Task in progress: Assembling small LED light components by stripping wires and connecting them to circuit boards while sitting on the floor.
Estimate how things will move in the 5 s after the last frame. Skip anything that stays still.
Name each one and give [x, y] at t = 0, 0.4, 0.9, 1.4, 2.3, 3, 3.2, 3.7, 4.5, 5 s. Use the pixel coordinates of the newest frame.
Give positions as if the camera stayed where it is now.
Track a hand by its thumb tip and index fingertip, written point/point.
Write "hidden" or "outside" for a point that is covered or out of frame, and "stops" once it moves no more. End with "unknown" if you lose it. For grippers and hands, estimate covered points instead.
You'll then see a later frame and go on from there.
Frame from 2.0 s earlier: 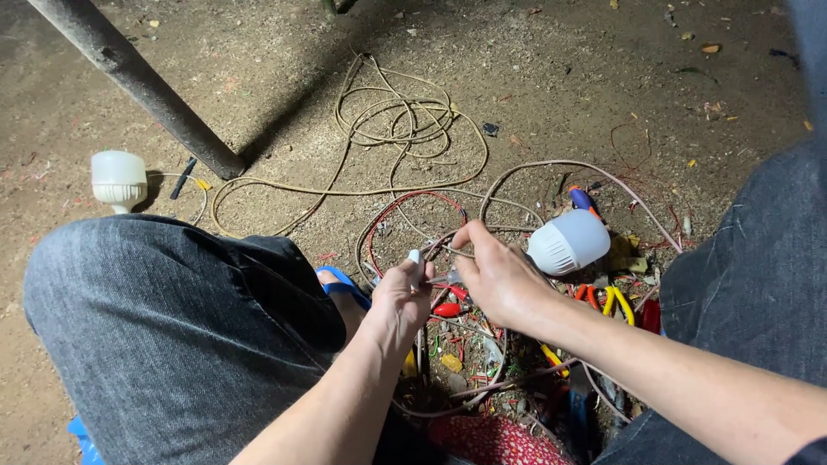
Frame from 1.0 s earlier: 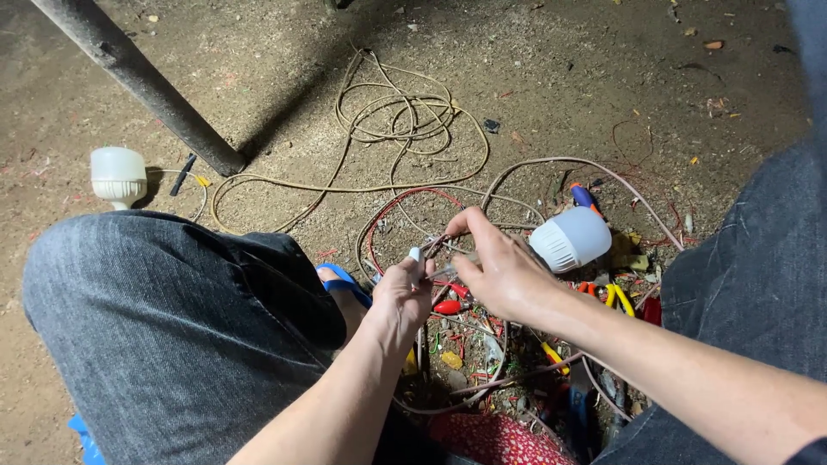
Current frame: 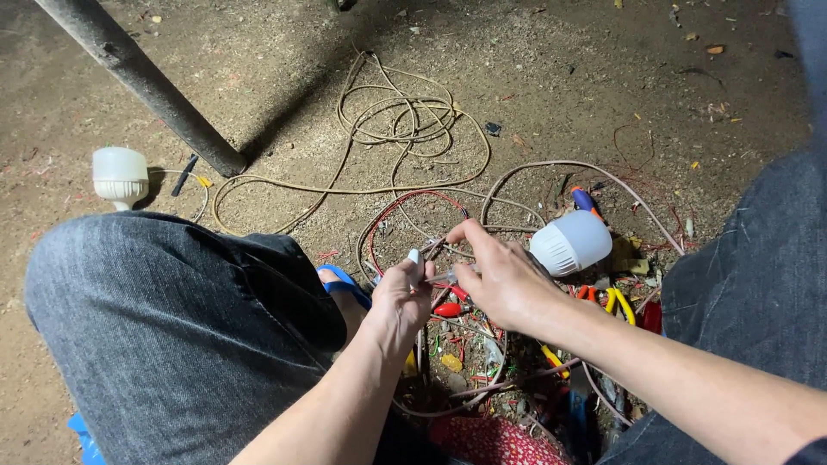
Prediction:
small white LED light casing: [415, 265] [404, 248] [414, 242] [421, 242] [424, 251] [424, 271] [424, 278] [427, 279] [431, 284] [430, 286]
clear tester screwdriver: [451, 276] [456, 243] [464, 230] [468, 228] [460, 237] [469, 279] [471, 283] stops
left hand: [409, 259]/[404, 267] [395, 236]/[403, 242] [399, 229]/[413, 232] [406, 226]/[421, 230] [413, 232]/[420, 242] [425, 252]/[424, 263] [425, 252]/[426, 266] [428, 256]/[424, 271] [439, 258]/[433, 271] [437, 266]/[435, 275]
right hand: [467, 262]/[452, 243] [475, 235]/[464, 243] [476, 209]/[465, 227] [481, 206]/[467, 223] [472, 230]/[459, 242] [481, 281]/[481, 303] [480, 287]/[480, 311] [485, 289]/[480, 288] [488, 278]/[489, 297] [484, 280]/[486, 288]

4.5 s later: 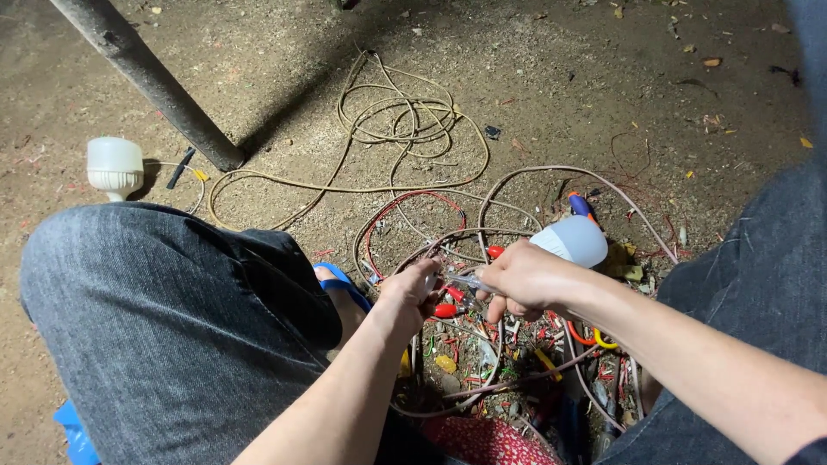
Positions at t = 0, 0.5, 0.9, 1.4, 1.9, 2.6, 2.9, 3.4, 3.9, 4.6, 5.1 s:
clear tester screwdriver: [474, 280] [474, 276] [472, 277] [474, 280] [469, 278] [476, 280] [468, 277] [470, 278] [464, 271] [466, 265] [470, 263]
left hand: [437, 257]/[430, 270] [435, 264]/[432, 274] [433, 266]/[435, 275] [436, 266]/[436, 275] [441, 267]/[434, 276] [437, 268]/[437, 277] [439, 268]/[435, 277] [437, 267]/[433, 278] [436, 270]/[431, 283] [440, 272]/[439, 283] [435, 270]/[440, 284]
right hand: [486, 275]/[486, 295] [482, 277]/[483, 285] [487, 276]/[488, 295] [478, 274]/[487, 302] [484, 279]/[494, 295] [485, 277]/[492, 293] [481, 274]/[489, 296] [486, 282]/[492, 294] [477, 266]/[480, 274] [471, 237]/[472, 252] [480, 237]/[475, 250]

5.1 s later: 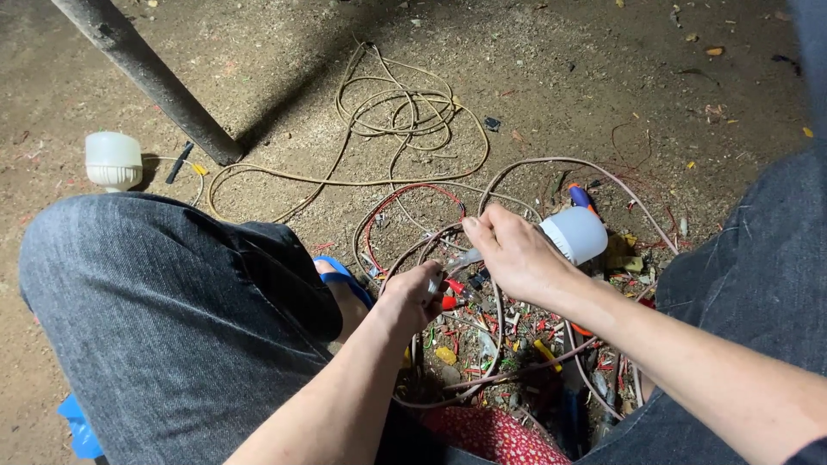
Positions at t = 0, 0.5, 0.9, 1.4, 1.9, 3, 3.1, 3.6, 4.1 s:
small white LED light casing: [434, 284] [434, 282] [434, 282] [433, 282] [416, 251] [454, 205] [452, 205] [451, 198] [452, 198]
clear tester screwdriver: [469, 257] [473, 259] [472, 257] [466, 260] [495, 210] [486, 215] [486, 215] [502, 254] [499, 254]
left hand: [434, 264]/[439, 278] [437, 262]/[437, 274] [436, 263]/[436, 275] [435, 261]/[436, 274] [408, 222]/[424, 232] [433, 189]/[455, 180] [431, 191]/[453, 181] [425, 194]/[446, 192] [423, 187]/[446, 177]
right hand: [479, 231]/[474, 244] [485, 235]/[479, 234] [482, 231]/[477, 233] [479, 244]/[473, 232] [491, 170]/[491, 196] [457, 225]/[474, 221] [454, 227]/[474, 223] [451, 206]/[471, 232] [460, 202]/[472, 222]

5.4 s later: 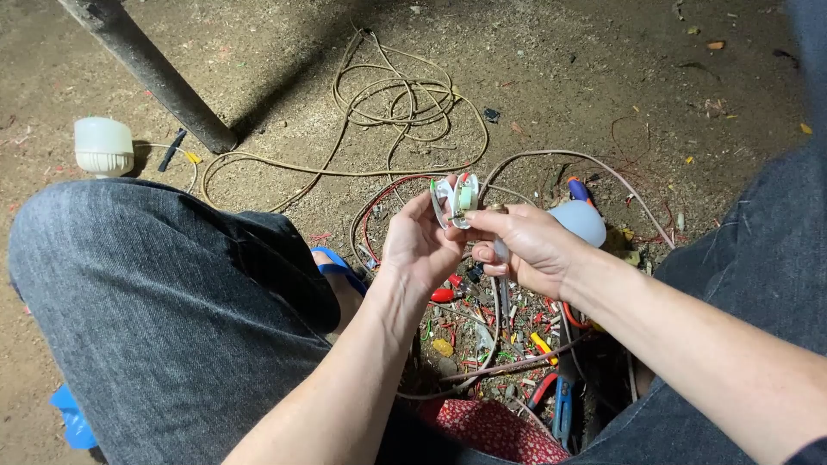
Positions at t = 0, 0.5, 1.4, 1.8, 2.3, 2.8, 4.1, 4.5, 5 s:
clear tester screwdriver: [501, 253] [516, 240] [522, 240] [522, 241] [516, 249] stops
left hand: [424, 190]/[446, 175] [425, 187]/[446, 176] [428, 196]/[447, 179] [430, 200]/[446, 182] [438, 206]/[453, 195] [441, 194]/[452, 201] [416, 193]/[423, 187] [408, 193]/[416, 188] [399, 192]/[408, 189]
right hand: [465, 210]/[465, 223] [474, 199]/[470, 209] [481, 198]/[487, 204] [477, 198]/[483, 207] [473, 216]/[479, 224] [474, 218]/[482, 228] [475, 215]/[483, 218] [477, 215]/[484, 219] [475, 220]/[482, 225]

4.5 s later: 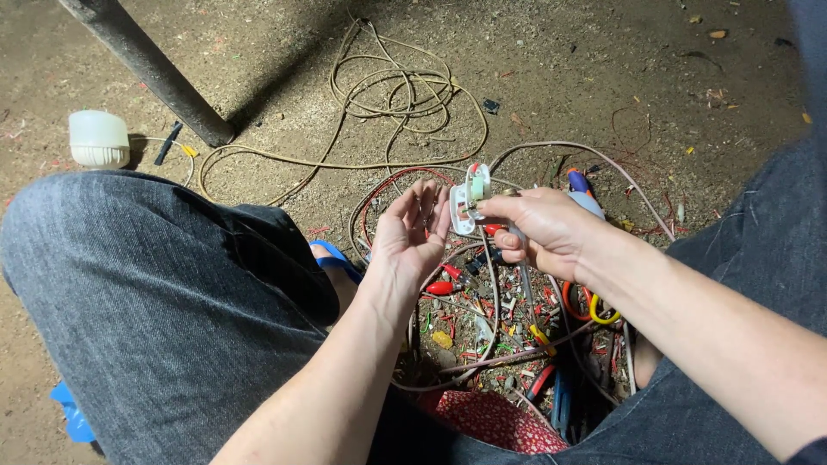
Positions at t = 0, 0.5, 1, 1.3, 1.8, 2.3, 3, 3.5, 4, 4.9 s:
left hand: [409, 186]/[418, 181] [400, 185]/[410, 181] [398, 183]/[407, 180] [402, 174]/[404, 175] [415, 195]/[405, 165] [402, 199]/[397, 164] [349, 154]/[355, 137] [414, 187]/[413, 181] [471, 210]/[463, 202] [464, 196]/[460, 201]

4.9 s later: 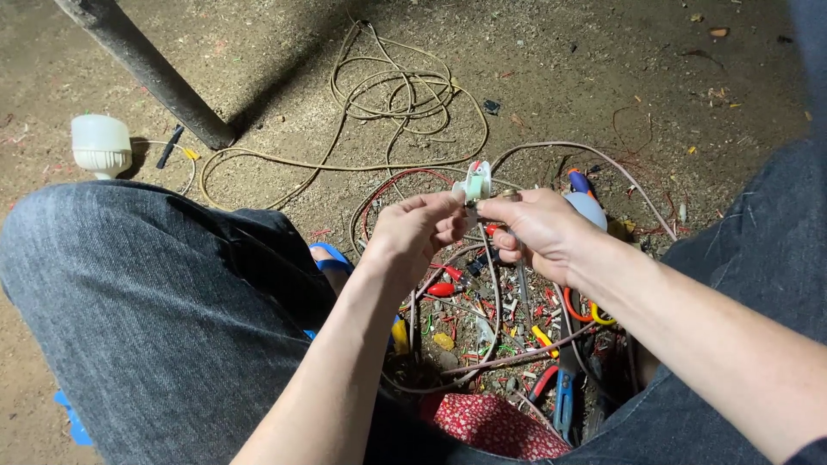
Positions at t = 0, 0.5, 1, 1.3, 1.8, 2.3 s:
small white LED light casing: [474, 185] [475, 181] [477, 171] [476, 163] [475, 165] [473, 172]
clear tester screwdriver: [518, 247] [518, 240] [515, 234] [511, 230] [512, 235] [513, 242]
left hand: [462, 195]/[458, 201] [429, 199]/[449, 211] [456, 197]/[468, 201] [459, 190]/[468, 193] [461, 191]/[472, 199] [465, 197]/[466, 208]
right hand: [475, 207]/[484, 216] [476, 197]/[487, 203] [476, 178]/[484, 190] [478, 168]/[477, 182] [474, 176]/[484, 192] [471, 183]/[478, 195]

